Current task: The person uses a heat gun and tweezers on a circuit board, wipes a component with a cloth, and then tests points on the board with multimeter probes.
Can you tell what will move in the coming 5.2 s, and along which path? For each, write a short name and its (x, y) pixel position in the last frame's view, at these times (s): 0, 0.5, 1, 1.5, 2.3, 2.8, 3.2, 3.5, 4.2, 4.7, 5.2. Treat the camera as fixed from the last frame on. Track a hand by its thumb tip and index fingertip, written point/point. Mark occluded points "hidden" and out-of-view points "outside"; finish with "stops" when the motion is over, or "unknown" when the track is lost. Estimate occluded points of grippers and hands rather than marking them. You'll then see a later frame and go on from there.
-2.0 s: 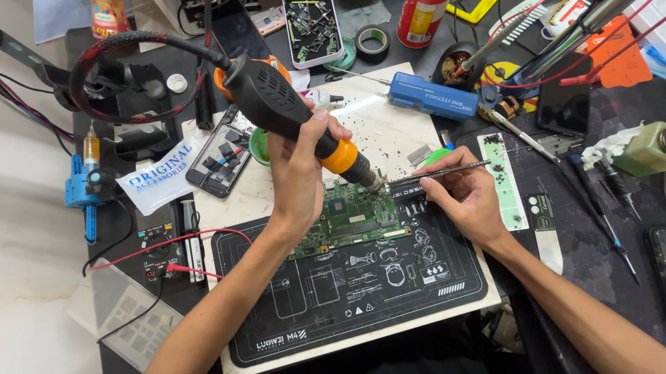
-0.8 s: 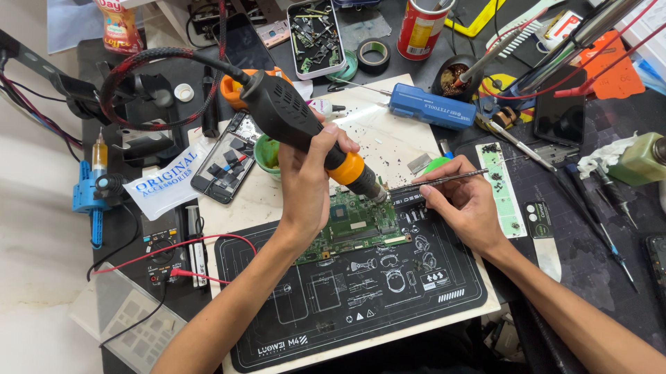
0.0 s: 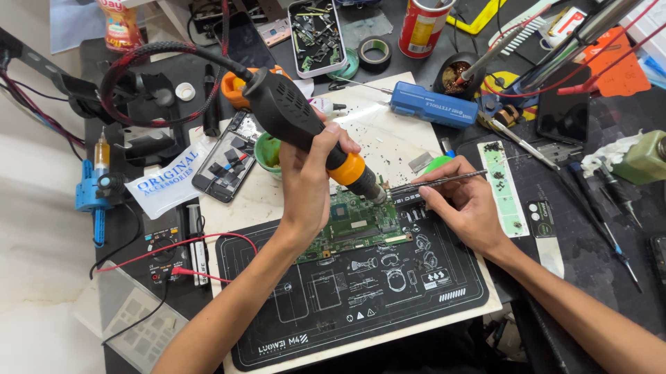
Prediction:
metal tweezers: (438, 182) (440, 182) (441, 181) (442, 182) (439, 184) (434, 182) (432, 183) (432, 183) (478, 140) (478, 118) (490, 114)
left hand: (333, 128)/(327, 120) (335, 129)/(330, 120) (335, 129)/(330, 122) (334, 130)/(329, 121) (333, 129)/(326, 119) (329, 127)/(322, 118) (327, 125)/(321, 116) stops
right hand: (424, 193)/(428, 179) (425, 192)/(430, 180) (426, 191)/(431, 179) (427, 192)/(433, 180) (424, 194)/(427, 182) (420, 194)/(424, 182) (419, 195)/(423, 184) (418, 195)/(422, 183) (461, 149)/(470, 140) (467, 128)/(474, 118) (477, 127)/(484, 114)

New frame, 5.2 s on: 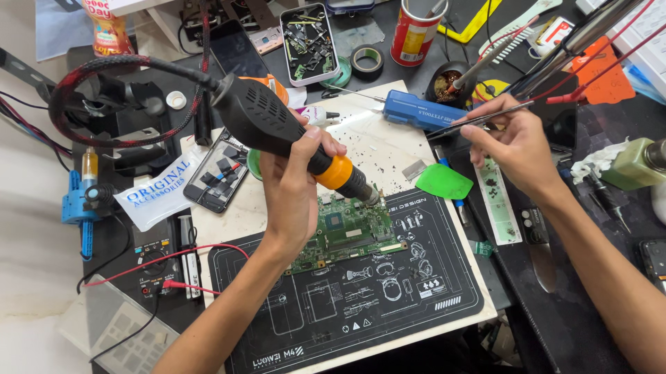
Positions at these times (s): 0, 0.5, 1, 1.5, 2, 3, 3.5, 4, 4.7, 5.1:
black and orange heat gun: (284, 135) (285, 133) (286, 136) (283, 135) (288, 138) (288, 138) (287, 138) (287, 139) (283, 137) (307, 137)
metal tweezers: (480, 119) (457, 163) (426, 193) (422, 193) (421, 193) (422, 193) (422, 193) (423, 193) (475, 133) (483, 128)
left hand: (314, 134)/(307, 123) (316, 132)/(308, 122) (317, 134)/(312, 125) (314, 132)/(310, 123) (318, 136)/(313, 125) (320, 137)/(313, 127) (316, 138)/(312, 126) (314, 138)/(308, 126) (310, 138)/(305, 125) (336, 139)/(330, 124)
right hand: (467, 132)/(474, 119) (442, 173)/(447, 162) (411, 205)/(414, 195) (409, 205)/(414, 192) (410, 205)/(412, 192) (411, 203)/(414, 192) (411, 203)/(415, 192) (412, 203)/(415, 192) (465, 143)/(471, 133) (472, 139)/(478, 129)

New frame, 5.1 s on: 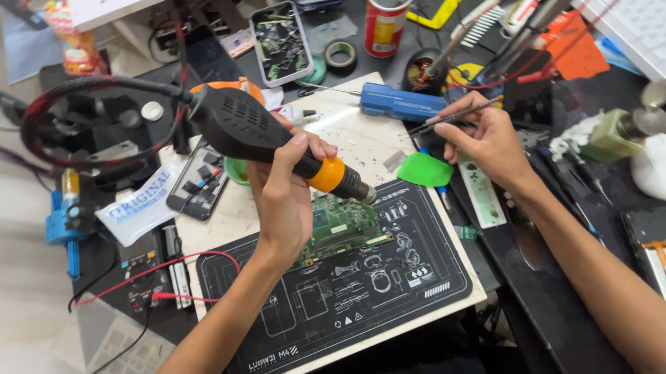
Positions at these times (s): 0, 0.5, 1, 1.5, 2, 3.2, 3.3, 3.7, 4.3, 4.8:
black and orange heat gun: (271, 140) (377, 141) (459, 178) outside outside hidden hidden hidden hidden hidden
metal tweezers: (450, 117) (536, 142) (518, 189) (429, 166) (315, 168) outside outside outside outside outside
left hand: (299, 140)/(293, 126) (400, 145)/(396, 124) (454, 196)/(466, 145) outside outside outside outside outside outside outside
right hand: (440, 129)/(446, 119) (513, 150)/(510, 143) (542, 190)/(510, 185) (434, 162)/(420, 158) (314, 166)/(303, 166) outside outside outside outside outside

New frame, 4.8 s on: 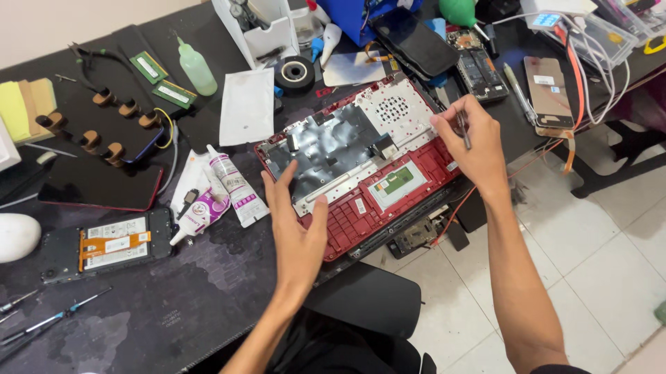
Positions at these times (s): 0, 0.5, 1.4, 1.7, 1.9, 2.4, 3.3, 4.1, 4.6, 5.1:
metal tweezers: (462, 125) (470, 114) (538, 112) (530, 89) (518, 73) (376, 171) (279, 206) hidden hidden hidden
white and purple glue tube: (236, 187) (236, 187) (236, 187) (236, 187) (236, 187) (236, 187) (258, 247) hidden hidden hidden
pale pen-shaped tool: (519, 93) (519, 93) (518, 89) (501, 67) (484, 67) hidden hidden hidden hidden hidden
left hand: (320, 199)/(294, 165) (342, 190)/(318, 156) (294, 194)/(287, 172) (299, 199)/(295, 178) (296, 206)/(296, 184) (282, 254)/(284, 233) (263, 270)/(203, 222) (241, 153)/(266, 127) (225, 162)/(246, 144) (212, 186)/(230, 169)
right hand: (436, 118)/(449, 121) (445, 106)/(463, 110) (529, 109)/(536, 106) (518, 86)/(525, 86) (505, 71)/(511, 72) (335, 160)/(342, 158) (253, 231)/(264, 208) outside outside unknown

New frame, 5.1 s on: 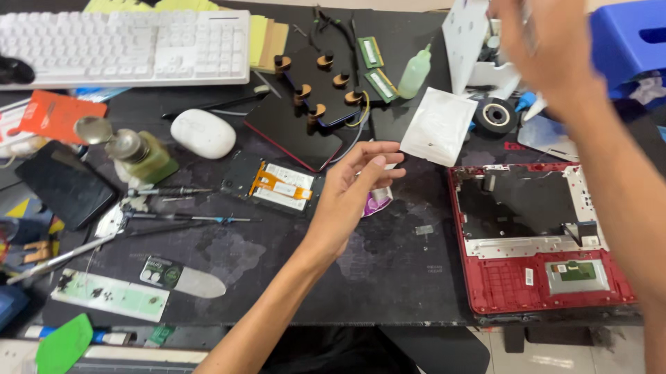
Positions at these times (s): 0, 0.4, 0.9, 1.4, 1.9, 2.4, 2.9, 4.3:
metal tweezers: hidden (280, 266) (141, 326) (125, 332) outside outside outside hidden
metal pry blade with black label: (182, 277) (182, 277) (171, 285) (158, 292) outside outside outside (142, 322)
left hand: (380, 160)/(397, 150) (240, 302)/(238, 285) outside outside outside outside outside outside

